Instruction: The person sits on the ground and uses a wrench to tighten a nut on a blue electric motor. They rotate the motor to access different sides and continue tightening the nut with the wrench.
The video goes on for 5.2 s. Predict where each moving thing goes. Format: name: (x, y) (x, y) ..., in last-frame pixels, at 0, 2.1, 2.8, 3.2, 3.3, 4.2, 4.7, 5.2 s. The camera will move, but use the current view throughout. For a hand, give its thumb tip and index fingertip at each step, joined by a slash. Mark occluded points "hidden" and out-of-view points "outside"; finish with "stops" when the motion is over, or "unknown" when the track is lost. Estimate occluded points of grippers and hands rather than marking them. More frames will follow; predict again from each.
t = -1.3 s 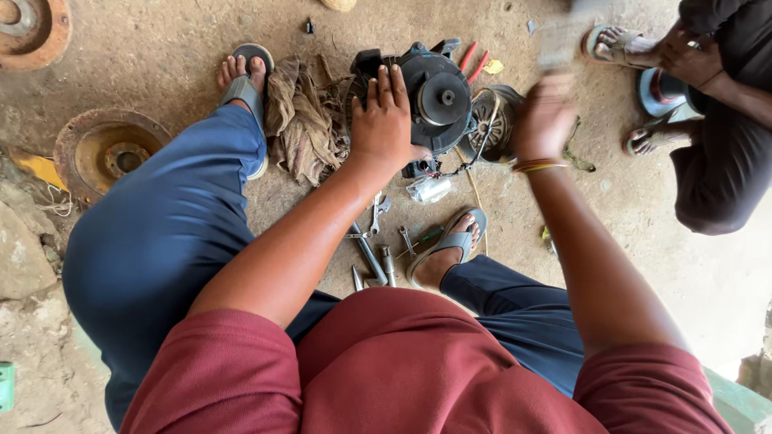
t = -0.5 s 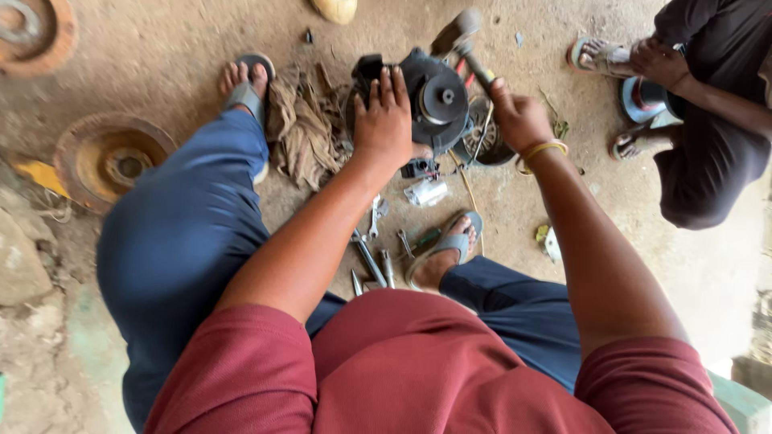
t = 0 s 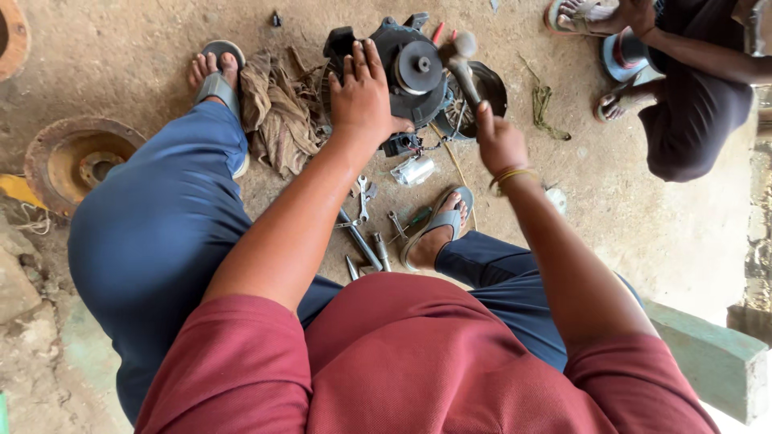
steel-handled hammer: (464, 75) (453, 196) (463, 178) stops
silver open-ended wrench: hidden hidden hidden hidden hidden outside outside (558, 69)
dark blue electric motor: (398, 80) (387, 126) (394, 83) (396, 77) stops
left hand: (412, 129)/(363, 37) (387, 138)/(361, 109) (389, 130)/(353, 38) (399, 133)/(364, 64) (407, 139)/(372, 87) (401, 127)/(375, 47) (388, 125)/(367, 45) (401, 127)/(368, 37)
right hand: (487, 99)/(483, 136) (452, 197)/(452, 193) (529, 89)/(515, 86) outside outside outside (615, 24)/outside (588, 110)/(588, 90)

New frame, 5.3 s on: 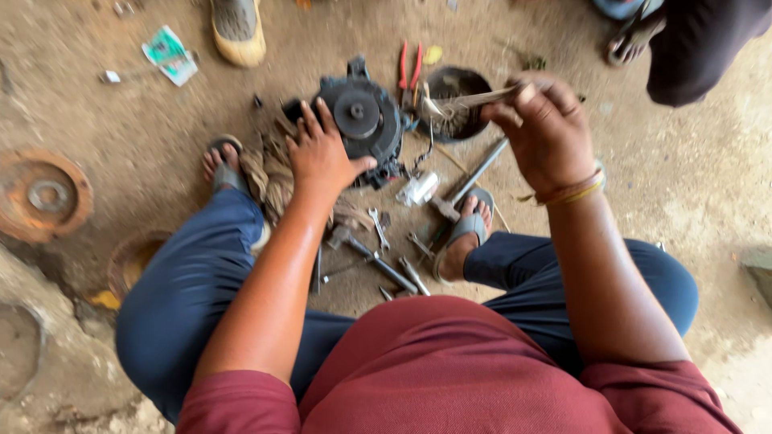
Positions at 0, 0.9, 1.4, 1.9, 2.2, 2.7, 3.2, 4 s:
silver open-ended wrench: (473, 100) (427, 103) (420, 132) (438, 114) (432, 115) (437, 138) (432, 106) (427, 141)
right hand: (526, 96)/(518, 82) (417, 114)/(417, 109) (414, 129)/(423, 136) (430, 120)/(433, 118) (424, 124)/(433, 124) (430, 135)/(433, 143) (424, 111)/(430, 102) (426, 136)/(421, 153)

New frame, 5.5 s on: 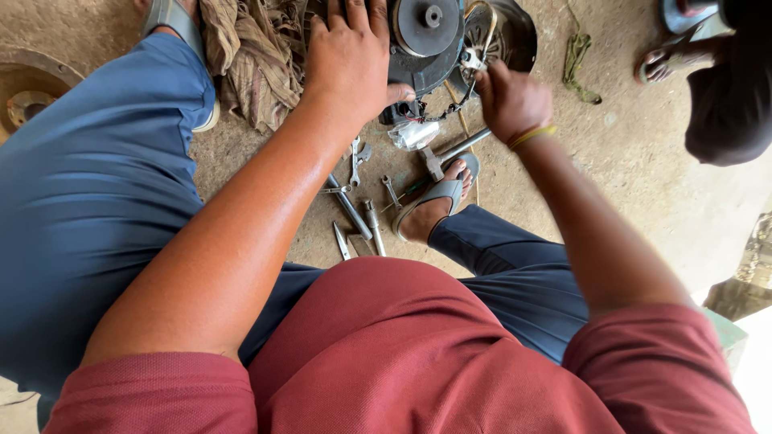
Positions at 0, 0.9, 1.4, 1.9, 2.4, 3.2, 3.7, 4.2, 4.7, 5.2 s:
silver open-ended wrench: (491, 76) (503, 59) (494, 41) (490, 49) (477, 82) (494, 56) (489, 65) (483, 80) (469, 90) (457, 93)
left hand: (404, 91)/outside (407, 90)/outside (404, 91)/outside (406, 97)/(370, 3) (405, 97)/outside (402, 96)/outside (404, 98)/outside (405, 103)/(369, 1) (402, 100)/(373, 1) (403, 98)/outside
right hand: (478, 72)/(493, 90) (496, 62)/(502, 68) (485, 51)/(495, 34) (482, 55)/(509, 39) (469, 74)/(481, 100) (480, 58)/(505, 71) (477, 65)/(490, 69) (467, 73)/(490, 89) (459, 80)/(465, 110) (457, 78)/(447, 106)

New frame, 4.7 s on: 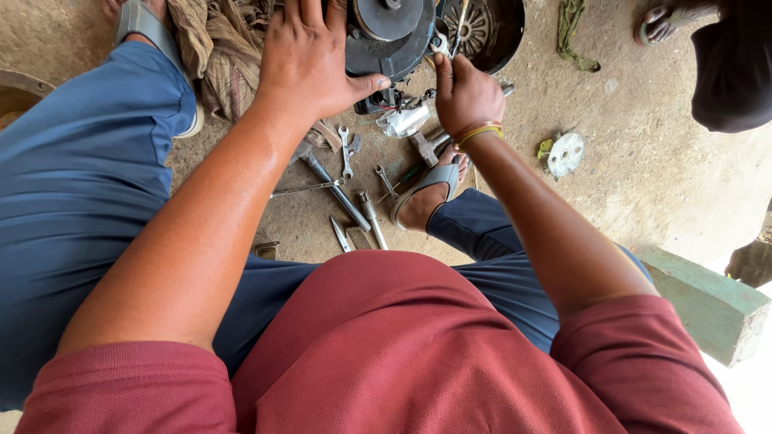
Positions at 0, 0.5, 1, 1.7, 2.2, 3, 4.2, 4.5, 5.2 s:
silver open-ended wrench: (451, 65) (439, 69) (475, 33) (464, 53) (459, 62) (449, 68) (470, 192) (464, 181) (455, 185)
dark blue electric motor: (379, 30) (377, 24) (381, 25) (379, 37) (379, 39) (377, 39) (376, 36) (379, 42) (353, 24)
left hand: (380, 81)/outside (380, 79)/outside (382, 77)/outside (380, 88)/outside (380, 88)/outside (381, 85)/outside (348, 36)/outside (355, 31)/outside outside
right hand: (440, 54)/(450, 87) (437, 52)/(431, 84) (457, 36)/(466, 41) (451, 51)/(460, 47) (446, 51)/(465, 66) (439, 57)/(452, 81) (472, 199)/(463, 196) (462, 185)/(468, 189) (448, 191)/(456, 189)

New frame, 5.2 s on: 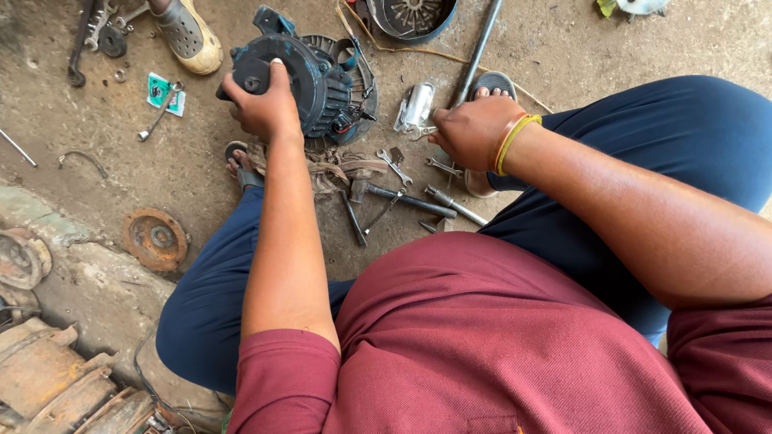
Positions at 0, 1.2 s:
silver open-ended wrench: (444, 130) (433, 142)
left hand: (278, 61)/(227, 68) (283, 80)/(224, 61)

